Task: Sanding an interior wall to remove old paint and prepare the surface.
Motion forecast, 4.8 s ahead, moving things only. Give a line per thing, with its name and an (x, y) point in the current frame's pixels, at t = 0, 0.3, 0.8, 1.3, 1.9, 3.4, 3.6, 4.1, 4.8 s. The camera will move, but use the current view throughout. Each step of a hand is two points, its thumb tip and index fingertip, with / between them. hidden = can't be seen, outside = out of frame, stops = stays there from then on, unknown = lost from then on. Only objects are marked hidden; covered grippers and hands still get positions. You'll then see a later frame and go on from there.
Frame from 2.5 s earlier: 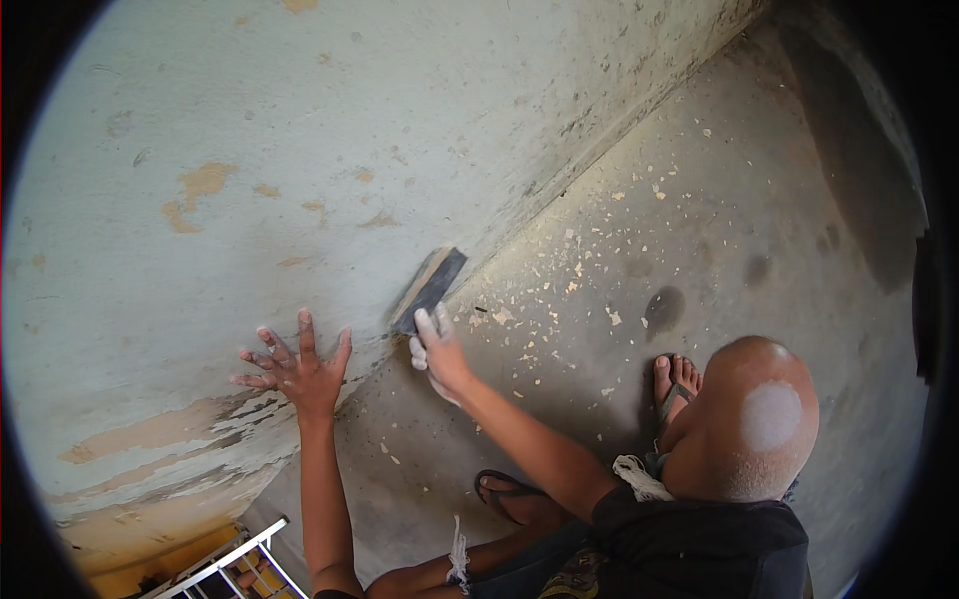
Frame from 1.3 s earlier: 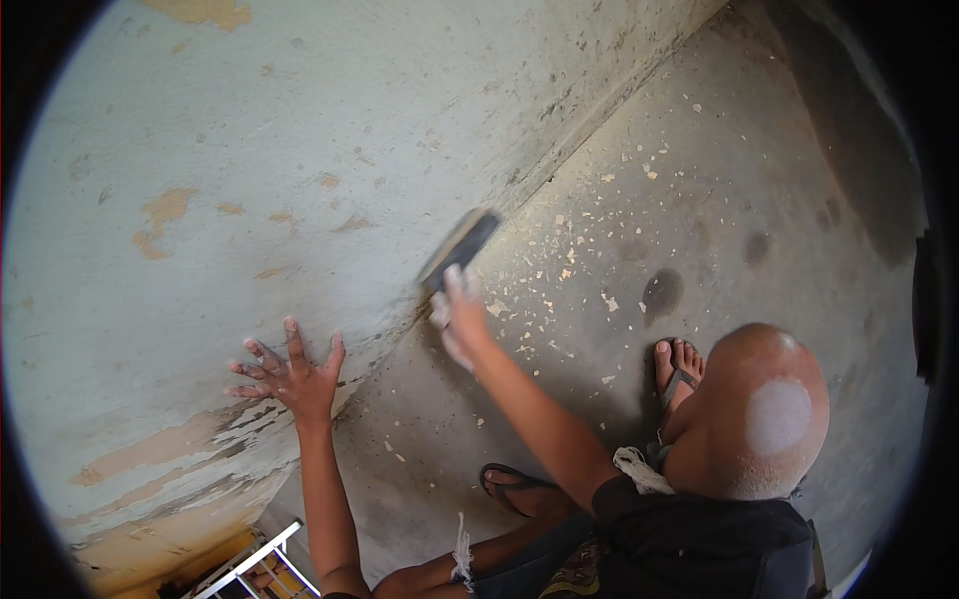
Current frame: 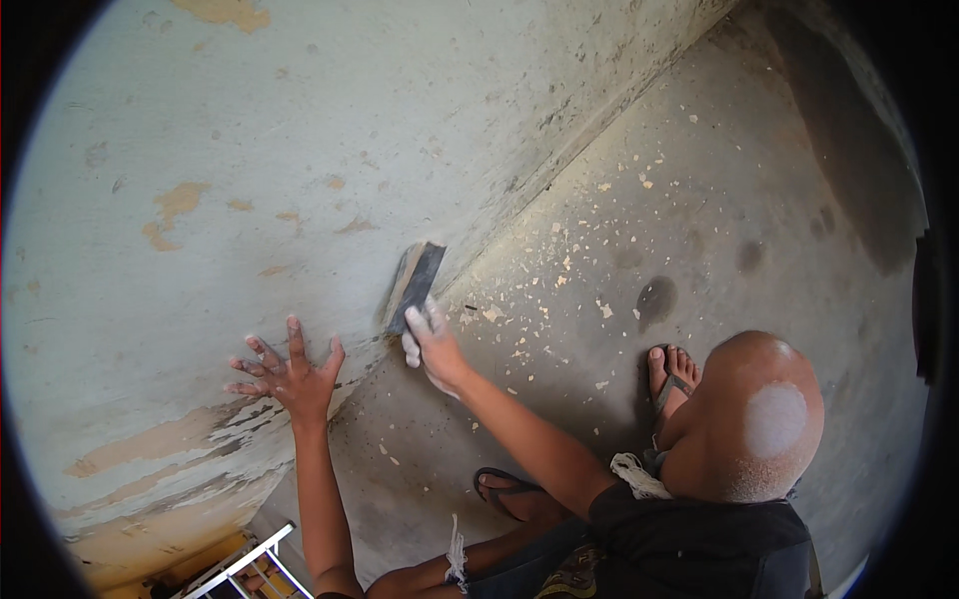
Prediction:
dark gray sandpaper block: (414, 288) (408, 290) (454, 261) (401, 297) (433, 285) (392, 313) (411, 303) (399, 328) (410, 311)
right hand: (407, 312)/(410, 296) (401, 314)/(403, 297) (438, 282)/(445, 272) (394, 321)/(398, 302) (422, 304)/(435, 298) (384, 336)/(385, 328) (404, 322)/(407, 312) (389, 348)/(391, 338) (404, 329)/(402, 324)

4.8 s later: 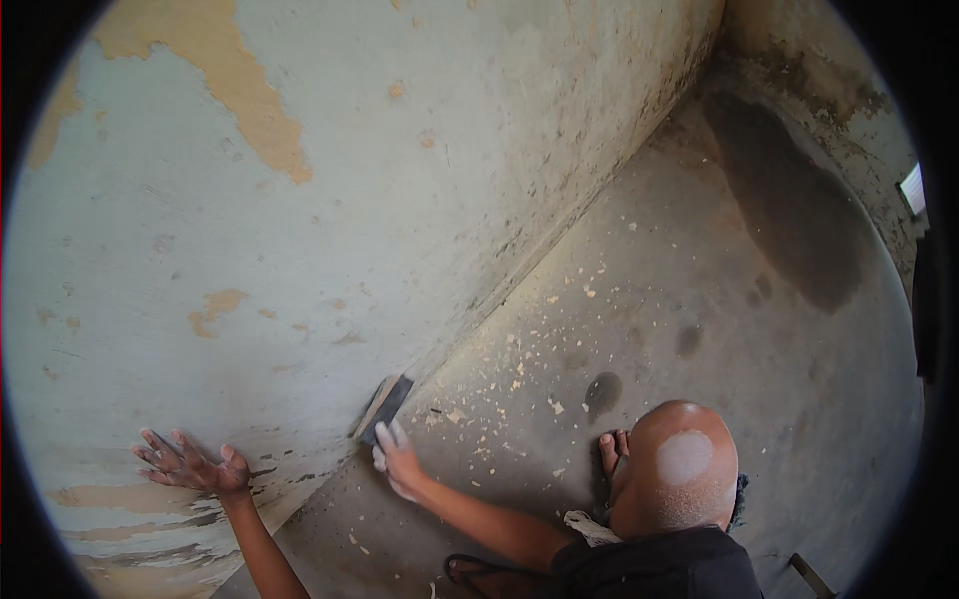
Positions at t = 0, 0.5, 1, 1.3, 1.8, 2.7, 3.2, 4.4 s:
dark gray sandpaper block: (382, 410) (409, 381) (365, 435) (383, 408) (378, 429) (421, 368) (393, 400) (404, 382)
left hand: (217, 446)/(173, 427) (218, 441)/(172, 424) (218, 443)/(171, 428) (214, 448)/(169, 430) (218, 443)/(170, 425) (213, 444)/(165, 426) (215, 445)/(167, 427) (297, 439)/(286, 409)
right hand: (377, 426)/(374, 421) (397, 402)/(395, 397) (361, 451)/(357, 444) (378, 425)/(376, 418) (375, 442)/(374, 434) (412, 385)/(408, 378) (384, 418)/(382, 410) (398, 399)/(399, 394)

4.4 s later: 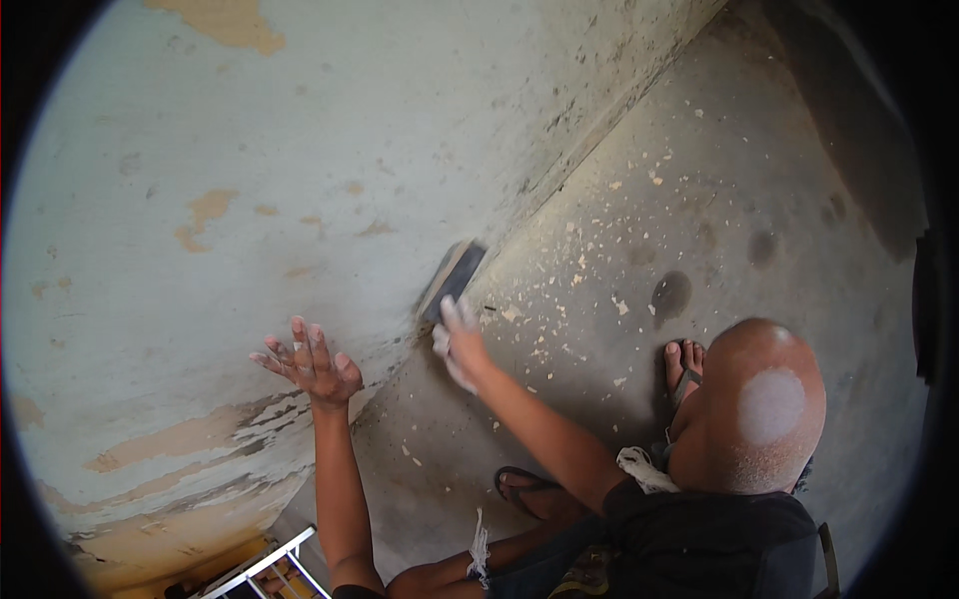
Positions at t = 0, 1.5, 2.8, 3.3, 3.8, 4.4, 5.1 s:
dark gray sandpaper block: (453, 282) (481, 243) (481, 260) (502, 221) (484, 257) (518, 205) (557, 189)
left hand: (333, 353)/(316, 321) (349, 316)/(329, 290) (349, 311)/(332, 283) (344, 313)/(327, 280) (346, 316)/(334, 284) (340, 315)/(325, 285) (399, 463)/(381, 468)
right hand: (446, 301)/(448, 296) (465, 269)/(462, 263) (476, 280)/(474, 276) (488, 247)/(484, 239) (477, 278)/(471, 273) (513, 220)/(507, 216) (555, 214)/(525, 207)

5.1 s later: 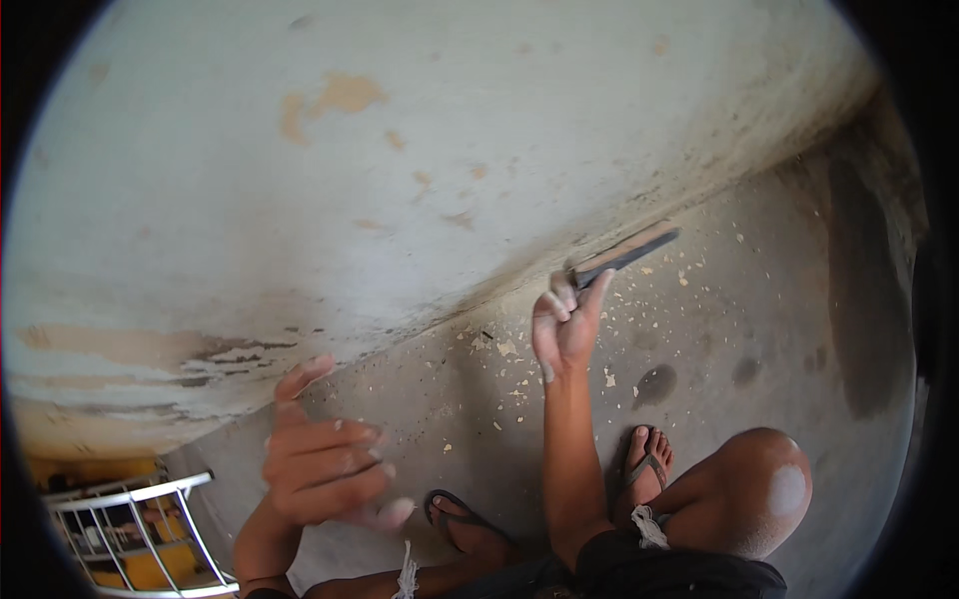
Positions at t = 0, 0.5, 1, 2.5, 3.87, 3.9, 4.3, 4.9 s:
dark gray sandpaper block: (625, 255) (602, 239) (409, 152) (758, 598) (519, 354) (529, 355) (528, 385) (540, 397)
left hand: (408, 470)/(385, 471) (260, 485)/(235, 461) (282, 576)/(295, 538) (135, 567)/(139, 544) outside outside outside outside
right hand: (613, 276)/(589, 257) (601, 264)/(564, 246) (512, 400)/(536, 375) outside/(734, 563) (540, 404)/(541, 365) (547, 406)/(549, 369) (549, 421)/(560, 407) (551, 426)/(579, 402)

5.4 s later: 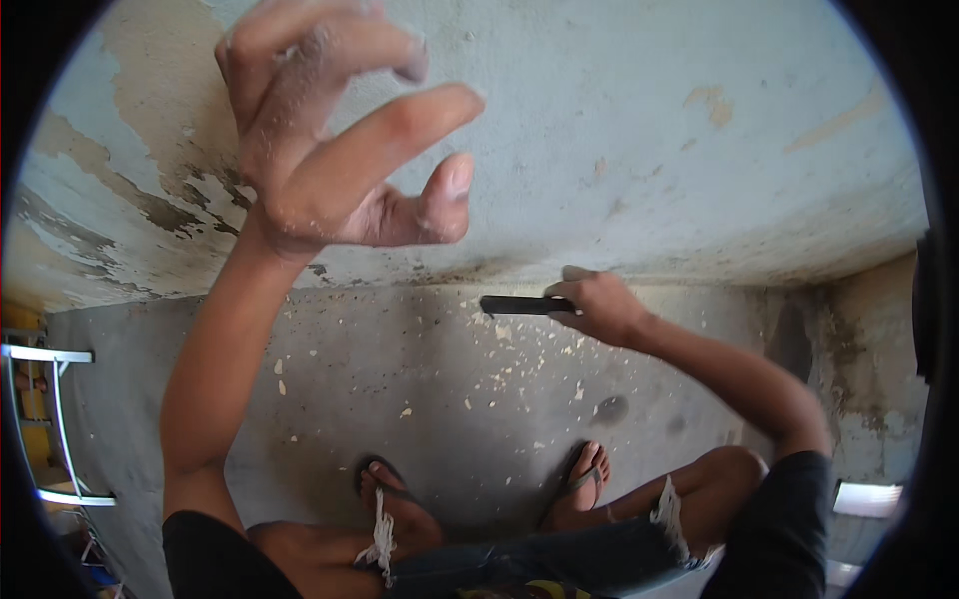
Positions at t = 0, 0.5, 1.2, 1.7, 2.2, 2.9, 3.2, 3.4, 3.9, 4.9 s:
dark gray sandpaper block: (527, 305) (538, 279) (442, 189) hidden (373, 37) (578, 34) (593, 17) (626, 39) (667, 50) (724, 41)
left hand: (445, 167)/(452, 101) (430, 75)/outside unknown
right hand: (561, 315)/(556, 298) (562, 292)/(561, 279) (510, 227)/(502, 181) outside (419, 165)/(411, 125) (603, 111)/(588, 83) (618, 101)/(595, 77) (647, 118)/(623, 93) (664, 114)/(639, 92) (714, 123)/(689, 100)

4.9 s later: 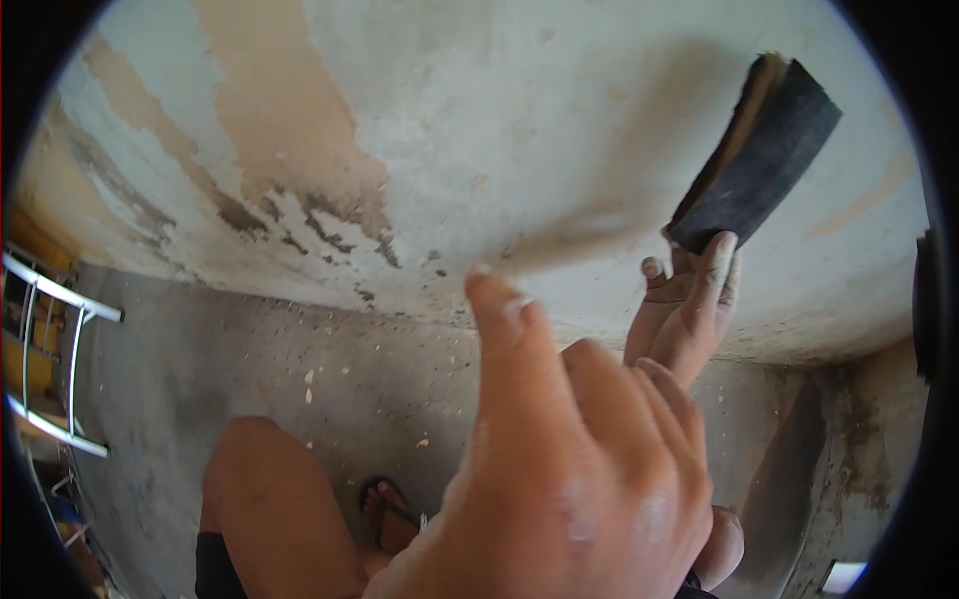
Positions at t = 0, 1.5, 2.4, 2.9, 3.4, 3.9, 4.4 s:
dark gray sandpaper block: (755, 156) (536, 253) (468, 255) (484, 230) (488, 239) (486, 226) (489, 228)
left hand: (641, 484)/(577, 437) (521, 199)/(591, 115) (491, 275)/(510, 140) outside unknown
right hand: (734, 236)/(716, 210) (509, 316)/(510, 298) (491, 286)/(502, 275) (510, 272)/(522, 261) (514, 282)/(526, 272) stops

